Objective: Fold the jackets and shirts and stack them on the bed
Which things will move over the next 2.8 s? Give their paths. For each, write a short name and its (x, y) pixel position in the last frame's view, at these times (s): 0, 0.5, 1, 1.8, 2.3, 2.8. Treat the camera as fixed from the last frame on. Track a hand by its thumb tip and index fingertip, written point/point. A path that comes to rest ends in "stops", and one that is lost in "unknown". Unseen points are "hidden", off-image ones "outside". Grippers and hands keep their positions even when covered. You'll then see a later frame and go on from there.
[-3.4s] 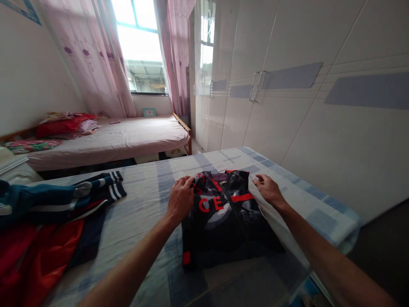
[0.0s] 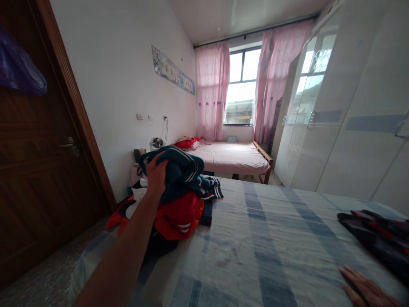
teal varsity jacket with gray sleeves: (178, 171) (287, 269) (272, 267) outside (323, 262) (302, 229)
left hand: (170, 156)/(172, 153) (268, 269)/(279, 242) (224, 281)/(228, 262) outside/(266, 275) unknown

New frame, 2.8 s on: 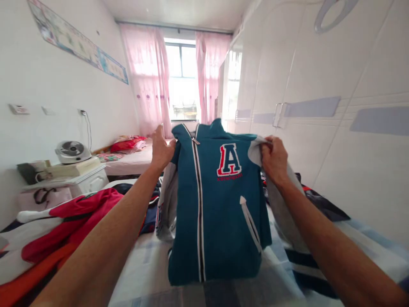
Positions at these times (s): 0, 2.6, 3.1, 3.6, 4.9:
teal varsity jacket with gray sleeves: (217, 205) (206, 253) (199, 240) (189, 220) (205, 216)
right hand: (265, 147)/(263, 140) (232, 190)/(226, 181) (219, 167)/(218, 173) (248, 152)/(250, 159) (283, 213)/(276, 211)

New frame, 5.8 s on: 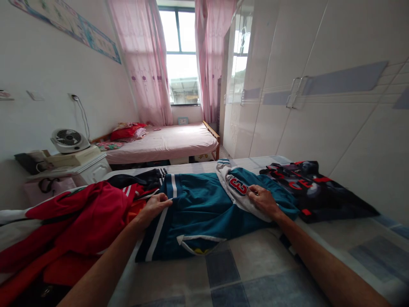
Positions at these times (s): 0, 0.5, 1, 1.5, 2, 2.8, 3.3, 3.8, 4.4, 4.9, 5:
teal varsity jacket with gray sleeves: (204, 211) (208, 233) (213, 232) (210, 227) (209, 210) (207, 219) (209, 219) (212, 216) stops
left hand: (176, 200)/(167, 205) (148, 252)/(145, 231) (166, 192)/(165, 184) (165, 185)/(166, 185) (157, 164)/(157, 159) (167, 198)/(161, 204) (171, 185)/(167, 191) (166, 185)/(165, 189) (162, 190)/(153, 190) (165, 186)/(161, 187) (166, 184)/(160, 186)
right hand: (249, 191)/(245, 192) (288, 217)/(278, 215) (276, 183)/(272, 180) (260, 178)/(256, 176) (262, 160)/(260, 157) (277, 188)/(269, 193) (245, 221)/(233, 212) (291, 218)/(288, 212) stops

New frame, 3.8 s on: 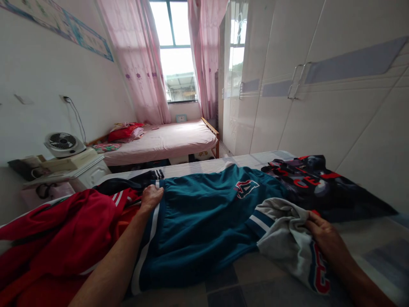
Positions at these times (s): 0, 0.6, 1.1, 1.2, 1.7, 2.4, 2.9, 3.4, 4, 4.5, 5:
teal varsity jacket with gray sleeves: (211, 222) (211, 223) (212, 223) (209, 222) (209, 218) (208, 220) (209, 225) (208, 224) (204, 202) (205, 202) (208, 236)
left hand: (161, 188)/(160, 193) (156, 194)/(148, 194) (160, 191)/(156, 191) (161, 188)/(155, 190) (151, 190)/(143, 188) (138, 256)/(140, 234) (142, 285)/(162, 263) (140, 279)/(149, 261) (146, 207)/(136, 202) (141, 202)/(134, 192) (122, 273)/(129, 251)
right hand: (298, 222)/(294, 215) (300, 223)/(294, 215) (298, 222)/(293, 216) (298, 221)/(292, 216) (297, 220)/(290, 214) (305, 224)/(297, 215) outside/(246, 291) (313, 289)/(295, 288) (265, 178)/(265, 176) (272, 179)/(271, 183) (312, 225)/(309, 223)

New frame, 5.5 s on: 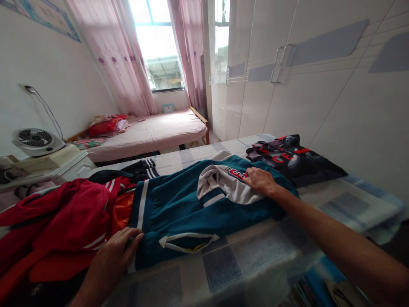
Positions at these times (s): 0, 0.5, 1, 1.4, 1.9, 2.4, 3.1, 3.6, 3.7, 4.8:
teal varsity jacket with gray sleeves: (201, 207) (201, 205) (205, 204) (207, 201) (203, 205) (202, 208) (208, 204) (204, 203) (204, 203) (200, 207)
left hand: (143, 236)/(142, 235) (147, 231)/(151, 221) (176, 200)/(177, 195) (198, 176)/(199, 175) (160, 193)/(165, 189) (167, 189)/(173, 179) (145, 216)/(154, 209) (152, 235)/(157, 214) (155, 231)/(160, 216) (156, 177)/(156, 176)
right hand: (243, 177)/(246, 175) (243, 176)/(242, 175) (245, 189)/(245, 191) (246, 190)/(245, 192) (245, 189)/(244, 191) (246, 179)/(244, 176) (260, 189)/(256, 190) (248, 193)/(239, 189) (239, 200)/(232, 200) (225, 151)/(224, 153)

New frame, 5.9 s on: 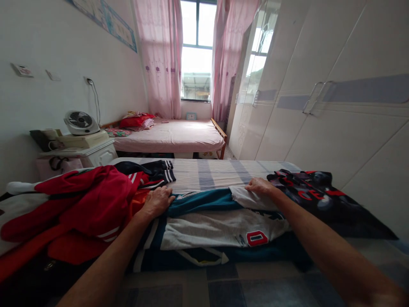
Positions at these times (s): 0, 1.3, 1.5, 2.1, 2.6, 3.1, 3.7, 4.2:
left hand: (174, 195)/(170, 197) (189, 208)/(188, 195) (189, 207)/(187, 194) (173, 199)/(175, 193) (166, 186)/(166, 189) (178, 191)/(183, 185) (233, 192)/(232, 196) (182, 216)/(179, 213)
right hand: (247, 187)/(250, 191) (260, 196)/(260, 199) (275, 176)/(273, 177) (281, 203)/(267, 196) (272, 198)/(266, 194) (275, 204)/(266, 194) (275, 204)/(266, 194) (266, 211)/(263, 206)

